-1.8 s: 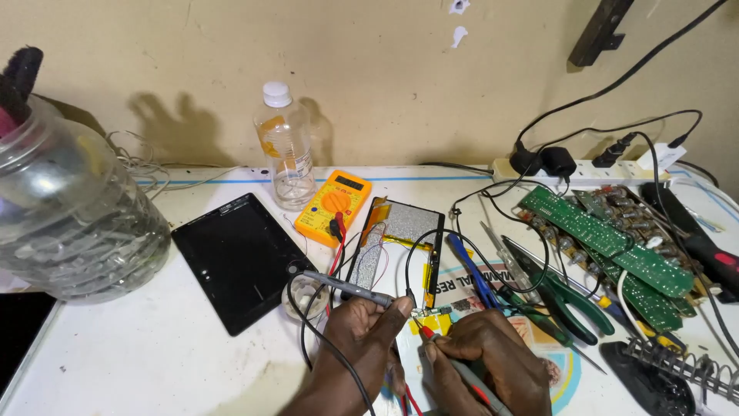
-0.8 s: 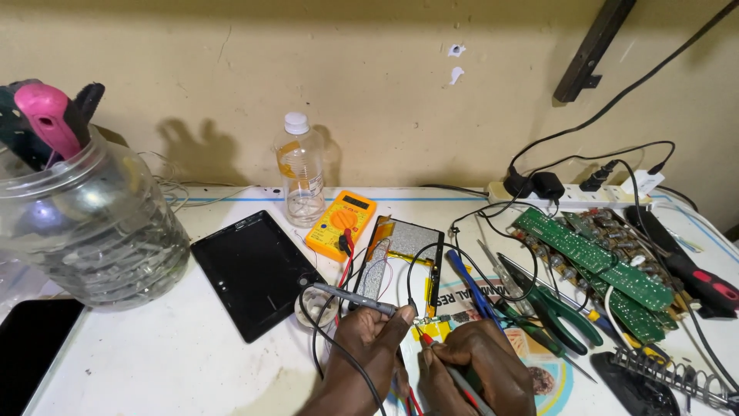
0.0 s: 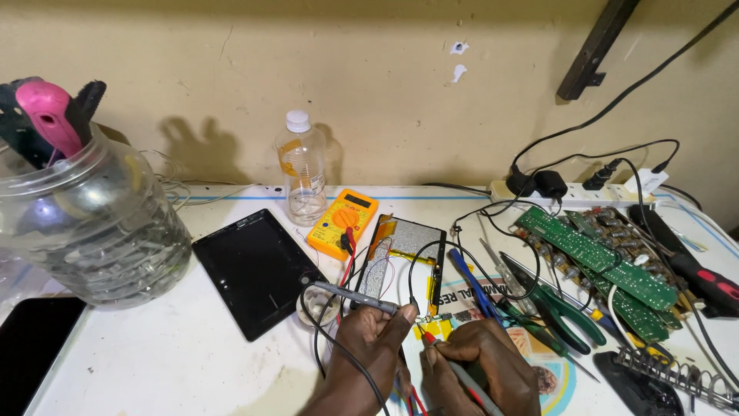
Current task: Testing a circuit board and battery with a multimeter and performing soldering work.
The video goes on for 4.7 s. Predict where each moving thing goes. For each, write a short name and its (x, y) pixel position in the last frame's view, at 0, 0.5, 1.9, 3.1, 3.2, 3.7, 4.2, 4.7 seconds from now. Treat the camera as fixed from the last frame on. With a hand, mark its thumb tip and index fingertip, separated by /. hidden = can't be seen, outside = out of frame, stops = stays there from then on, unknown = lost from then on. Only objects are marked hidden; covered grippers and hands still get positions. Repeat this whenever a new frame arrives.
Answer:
red-lead multimeter probe: (463, 378) (462, 377) (369, 207) (511, 283) (512, 337) (467, 382) (461, 378) (453, 374)
black-lead multimeter probe: (359, 297) (359, 296) (381, 303) (369, 297) (364, 296) stops
small green circuit board with white back: (425, 361) (427, 360) (439, 349) (443, 359) (440, 358) (433, 363) (431, 360) (428, 357)
left hand: (416, 303)/(411, 331) (417, 300)/(413, 325) (431, 325)/(410, 349) (422, 305)/(420, 328) (419, 306)/(420, 325) (419, 306)/(412, 333) (417, 305)/(419, 326) (417, 304)/(419, 324)
right hand: (432, 347)/(433, 355) (435, 345)/(436, 356) (342, 210)/(343, 205) (467, 264)/(457, 233) (472, 311)/(465, 298) (439, 349)/(456, 374) (437, 344)/(450, 367) (431, 345)/(450, 374)

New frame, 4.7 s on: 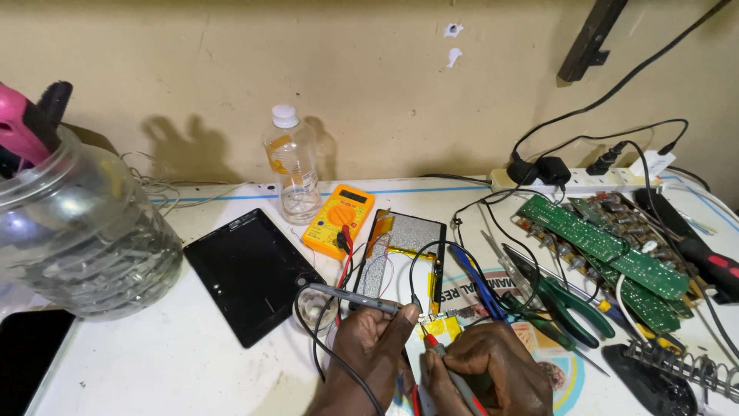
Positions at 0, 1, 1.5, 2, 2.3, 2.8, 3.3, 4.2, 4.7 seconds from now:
left hand: (416, 302)/(419, 323) (416, 302)/(414, 328) (417, 300)/(417, 326) (415, 301)/(416, 328) (417, 302)/(415, 329) (423, 303)/(404, 337) (423, 304)/(408, 329) (424, 304)/(412, 330) (425, 306)/(414, 325)

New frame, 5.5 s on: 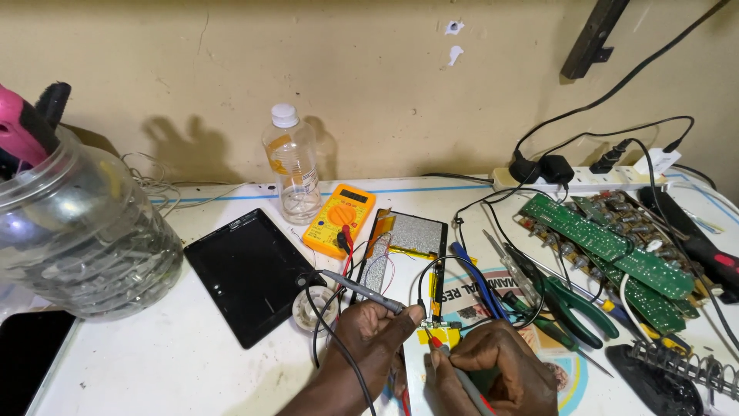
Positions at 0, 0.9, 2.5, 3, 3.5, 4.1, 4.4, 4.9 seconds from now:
yellow digital multimeter: (339, 221) (339, 221) (323, 202) (247, 329) (263, 324) (192, 330) stops
red-lead multimeter probe: (462, 378) (461, 377) (354, 237) (287, 391) (274, 388) (477, 369) (537, 354) (538, 348)
black-lead multimeter probe: (366, 291) (366, 290) hidden hidden (418, 323) (356, 307) (345, 309) (376, 335)
small green circuit board with white back: (430, 364) (430, 363) hidden hidden (496, 381) (438, 367) (466, 364) (470, 345)
right hand: (436, 341)/(453, 373) (435, 341)/(451, 375) (335, 240)/(311, 214) (290, 397)/(237, 345) outside/(262, 364) (415, 402)/(436, 337) (493, 363)/(487, 322) (499, 356)/(506, 314)

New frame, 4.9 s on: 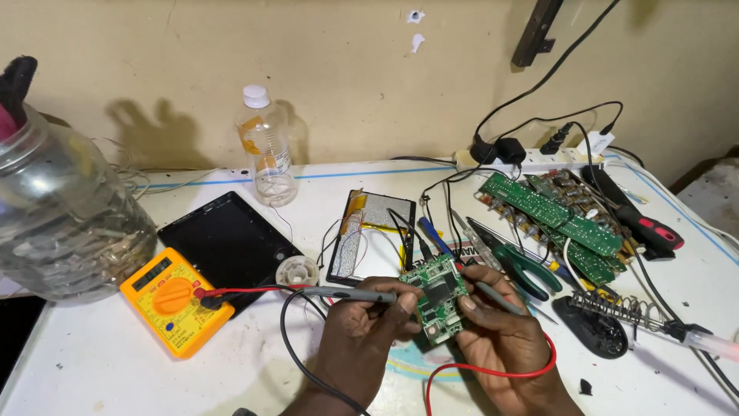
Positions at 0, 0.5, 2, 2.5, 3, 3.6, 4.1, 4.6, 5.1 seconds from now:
red-lead multimeter probe: (497, 298) (497, 305) (501, 308) (499, 308) (496, 309) (458, 347) (499, 312) (481, 310) (487, 300)
black-lead multimeter probe: (356, 294) (326, 284) (316, 281) (314, 280) (311, 279) (319, 278) (316, 272) (291, 284) (321, 284)
small green circuit board with white back: (439, 298) (429, 299) (429, 304) (427, 304) (423, 303) (417, 298) (418, 301) (428, 297) (436, 292)
left hand: (409, 298)/(416, 297) (387, 280)/(395, 279) (391, 279)/(390, 267) (389, 279)/(389, 266) (385, 276)/(384, 265) (384, 276)/(379, 255) (382, 277)/(378, 257) (340, 251)/(376, 241) (370, 272)/(390, 268)
right hand: (464, 308)/(469, 272) (461, 313)/(457, 280) (471, 311)/(463, 283) (472, 308)/(461, 283) (464, 314)/(454, 286) (426, 331)/(421, 332) (461, 321)/(463, 289) (444, 307)/(446, 284) (447, 307)/(455, 267)

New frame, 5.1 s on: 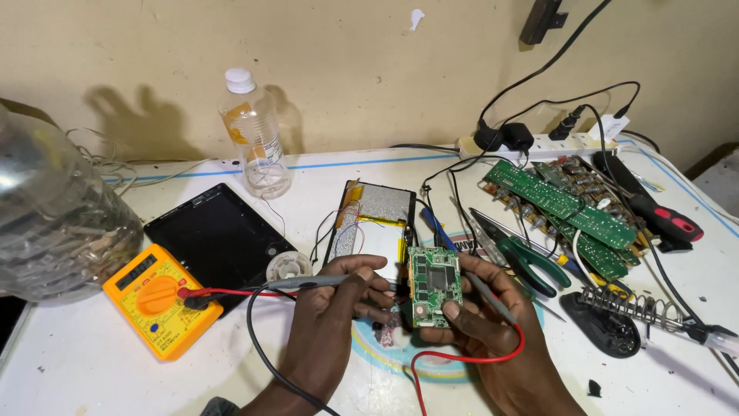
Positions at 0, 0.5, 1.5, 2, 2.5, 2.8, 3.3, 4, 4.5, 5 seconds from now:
red-lead multimeter probe: (490, 297) (490, 298) (493, 298) (497, 299) (501, 303) (503, 306) (459, 313) (479, 316) stops
black-lead multimeter probe: (312, 281) (335, 286) (336, 289) (333, 289) (326, 285) (324, 282) (345, 298) stops
small green circuit board with white back: (435, 288) (432, 294) (433, 297) (433, 298) (425, 296) (419, 296) (414, 332) (420, 322) (421, 316) (421, 316)
left hand: (364, 268)/(386, 264) (398, 287)/(400, 284) (404, 300)/(399, 288) (402, 299)/(397, 287) (393, 289)/(390, 278) (388, 283)/(384, 274) (399, 296)/(404, 292) (389, 290)/(398, 279) stops
right hand: (447, 304)/(456, 261) (442, 308)/(448, 252) (459, 293)/(449, 253) (467, 287)/(455, 254) (467, 288)/(454, 262) (464, 290)/(451, 270) (462, 344)/(425, 290) (445, 348)/(433, 289) (443, 338)/(432, 287) (445, 338)/(433, 285)

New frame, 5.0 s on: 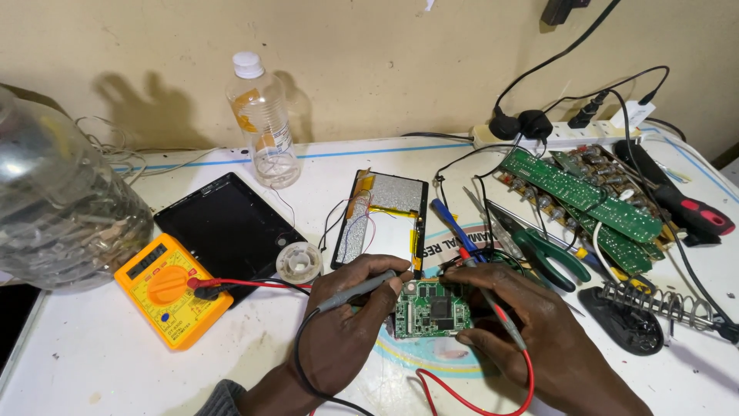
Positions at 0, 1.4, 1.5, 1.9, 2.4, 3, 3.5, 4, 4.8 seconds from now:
yellow digital multimeter: (172, 290) (172, 290) (172, 290) (172, 290) (172, 290) (172, 290) (172, 290) (165, 255) (390, 207)
red-lead multimeter probe: (494, 304) (497, 303) (498, 302) (499, 299) (498, 298) (498, 298) (298, 288) (285, 283) (475, 235)
black-lead multimeter probe: (357, 290) (371, 299) (374, 299) (394, 320) (410, 345) (408, 341) hidden hidden (404, 355)
small green circuit board with white back: (433, 309) (437, 306) (439, 303) (444, 298) (444, 298) (440, 297) (431, 301) stops
left hand: (396, 279)/(409, 267) (415, 296)/(425, 281) (418, 300)/(426, 281) (429, 315)/(422, 304) (440, 348)/(452, 318) (442, 344)/(446, 325) unknown
right hand: (457, 331)/(445, 277) (458, 328)/(449, 273) (466, 327)/(451, 270) (471, 323)/(454, 264) (472, 323)/(454, 266) (468, 318)/(454, 267) (281, 304)/(256, 268) (235, 276)/(220, 265) (434, 236)/(442, 207)

